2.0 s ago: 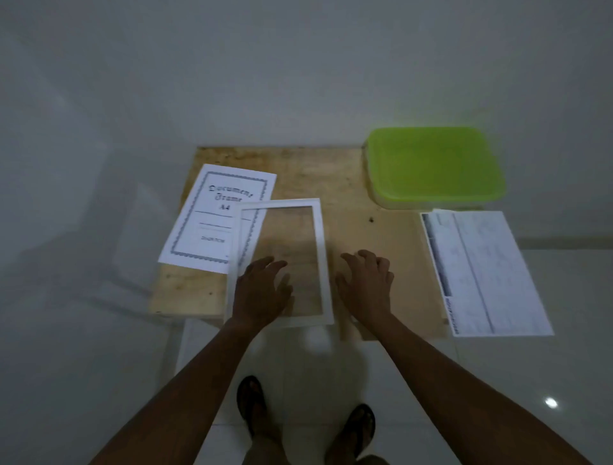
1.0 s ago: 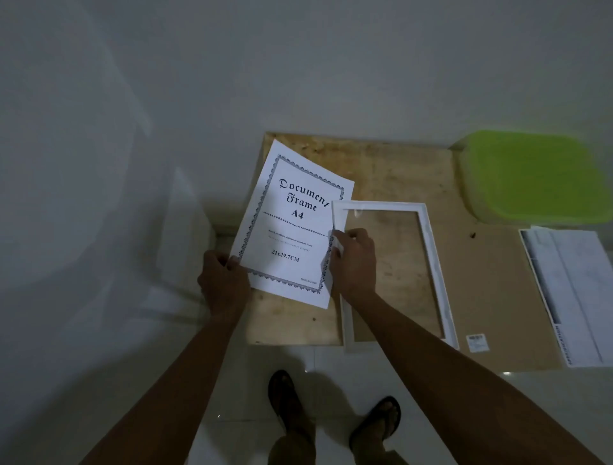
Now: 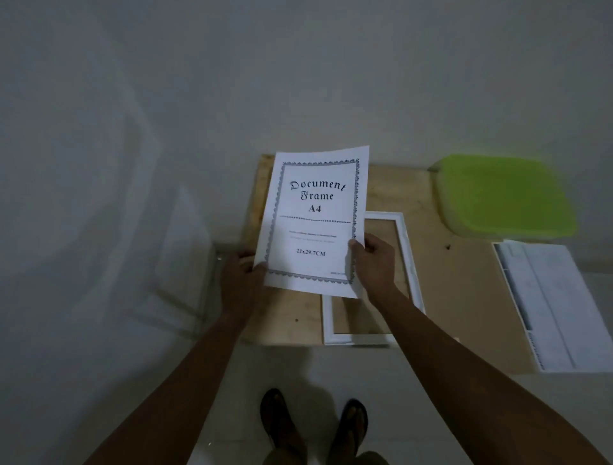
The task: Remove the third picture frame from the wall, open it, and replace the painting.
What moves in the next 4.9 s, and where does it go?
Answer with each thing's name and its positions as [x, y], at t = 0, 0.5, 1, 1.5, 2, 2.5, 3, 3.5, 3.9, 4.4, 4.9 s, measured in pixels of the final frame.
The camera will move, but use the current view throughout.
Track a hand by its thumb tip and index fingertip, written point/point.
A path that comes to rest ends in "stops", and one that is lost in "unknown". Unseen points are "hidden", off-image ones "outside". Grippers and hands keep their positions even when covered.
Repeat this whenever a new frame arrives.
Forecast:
white "Document Frame A4" paper sheet: [313, 221] [421, 237] [409, 232] [373, 276] [379, 260] [378, 276] [373, 274] stops
left hand: [264, 263]/[256, 255] [412, 258]/[396, 249] [396, 231]/[398, 222] [348, 269]/[353, 257] [365, 251]/[373, 236] [342, 269]/[329, 259] [336, 269]/[325, 260] [340, 268]/[325, 252] [344, 298]/[329, 269] [332, 303]/[324, 279] [328, 312]/[325, 286]
right hand: [353, 244]/[347, 249] [446, 253]/[436, 242] [456, 241]/[454, 231] [417, 274]/[412, 282] [399, 263]/[384, 273] [416, 266]/[416, 262] [408, 268]/[408, 258] [410, 266]/[412, 255] [406, 294]/[411, 271] [413, 300]/[412, 284] [409, 308]/[417, 290]

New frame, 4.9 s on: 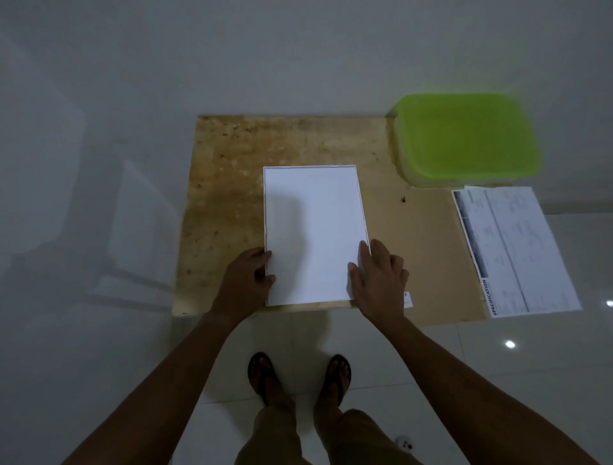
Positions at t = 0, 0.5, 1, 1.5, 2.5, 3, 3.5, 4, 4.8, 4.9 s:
brown backing board: [422, 254] [422, 254] [422, 254] [422, 254] [421, 259] [321, 212] [314, 216] [316, 226] [316, 235] [315, 235]
left hand: [270, 278]/[267, 252] [271, 283]/[269, 253] [294, 263]/[285, 243] [408, 292]/[399, 284] [372, 275]/[367, 272] [274, 243]/[265, 239] [266, 240]/[260, 234] [268, 256]/[262, 244] [271, 274]/[263, 257] [271, 275]/[262, 258]
right hand: [353, 266]/[365, 247] [352, 268]/[365, 248] [370, 262]/[380, 246] [458, 273]/[472, 270] [469, 263]/[473, 261] [375, 229]/[378, 227] [364, 245]/[370, 238] [367, 255]/[371, 243] stops

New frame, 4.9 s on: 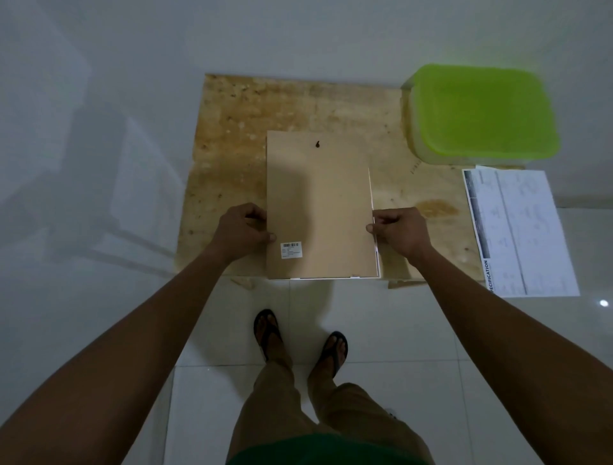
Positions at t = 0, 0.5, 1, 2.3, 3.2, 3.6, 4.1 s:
left hand: [273, 240]/[266, 223] [275, 243]/[265, 226] [274, 244]/[265, 228] [289, 223]/[262, 230] [293, 236]/[278, 232] [281, 242]/[269, 223] [285, 238]/[274, 231]
right hand: [368, 230]/[373, 214] [368, 236]/[372, 220] [366, 236]/[373, 226] [358, 200]/[369, 212] [363, 203]/[372, 211] [353, 216]/[364, 214] [316, 276]/[346, 204]

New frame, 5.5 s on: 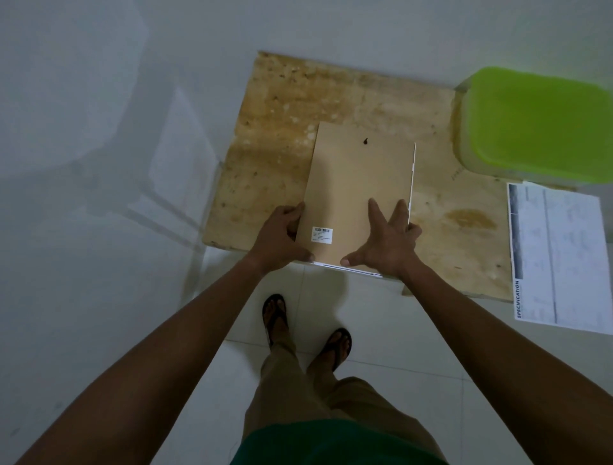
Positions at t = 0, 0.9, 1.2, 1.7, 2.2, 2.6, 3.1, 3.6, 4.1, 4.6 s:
left hand: [312, 262]/[297, 205] [318, 270]/[320, 240] [329, 271]/[321, 227] [331, 274]/[323, 229] [337, 248]/[328, 181] [338, 250]/[325, 179] [339, 247]/[328, 177] [339, 245]/[329, 174] [317, 272]/[302, 215] [315, 257]/[302, 237]
right hand: [338, 261]/[373, 199] [343, 267]/[355, 222] [372, 229]/[393, 209] [396, 215]/[403, 215] [409, 176]/[413, 180] [409, 172]/[413, 187] [410, 171]/[414, 187] [406, 175]/[412, 184] [322, 212]/[303, 173] [322, 227]/[304, 203]

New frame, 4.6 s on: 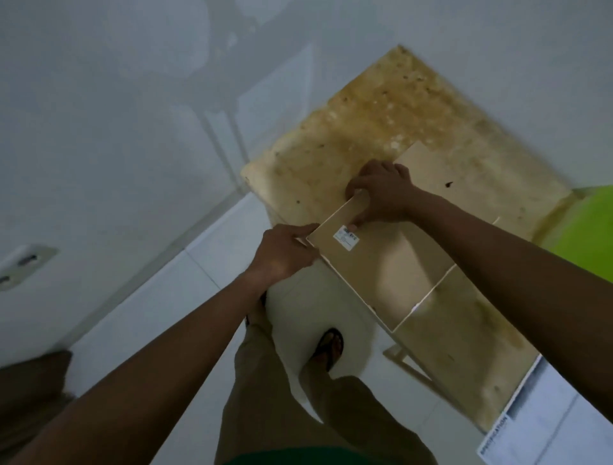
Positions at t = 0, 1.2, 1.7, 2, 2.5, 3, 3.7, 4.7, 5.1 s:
brown backing board: [402, 235] [399, 239] [399, 239] [398, 239] [395, 240] [400, 242] stops
left hand: [322, 249]/[323, 225] [317, 217]/[301, 228] [341, 204]/[338, 206] [323, 234]/[319, 222] [326, 216]/[320, 222] [330, 213]/[326, 218] [343, 215]/[330, 216] [372, 183]/[370, 185] [387, 171]/[384, 173]
right hand: [348, 228]/[347, 198] [345, 205]/[345, 197] [344, 206]/[345, 199] [339, 207]/[343, 199] [334, 213]/[340, 202] [341, 220]/[345, 201] [354, 234]/[347, 208] [393, 182]/[411, 166] [404, 155]/[429, 163]

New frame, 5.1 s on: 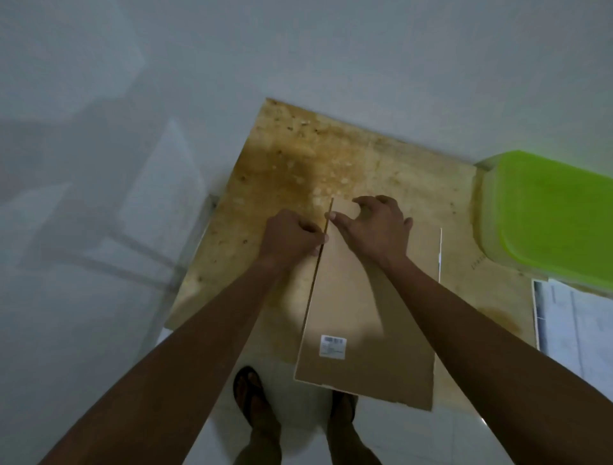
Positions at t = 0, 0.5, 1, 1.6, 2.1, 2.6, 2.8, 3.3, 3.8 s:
brown backing board: [375, 302] [377, 300] [374, 305] [373, 312] [375, 314] [376, 315] [377, 315] [376, 320] [375, 320]
left hand: [325, 236]/[322, 239] [327, 224]/[325, 218] [352, 223]/[343, 198] [359, 233]/[348, 205] [383, 240]/[369, 213] [384, 243]/[371, 218] [388, 236]/[374, 216] [391, 233]/[380, 218] [397, 229]/[396, 224]
right hand: [332, 211]/[355, 202] [340, 204]/[357, 198] [436, 263]/[432, 257] [428, 268]/[430, 254] [436, 274]/[439, 259] [435, 275]/[440, 260] [434, 269]/[433, 259] [429, 233]/[443, 253] [427, 236]/[443, 256]

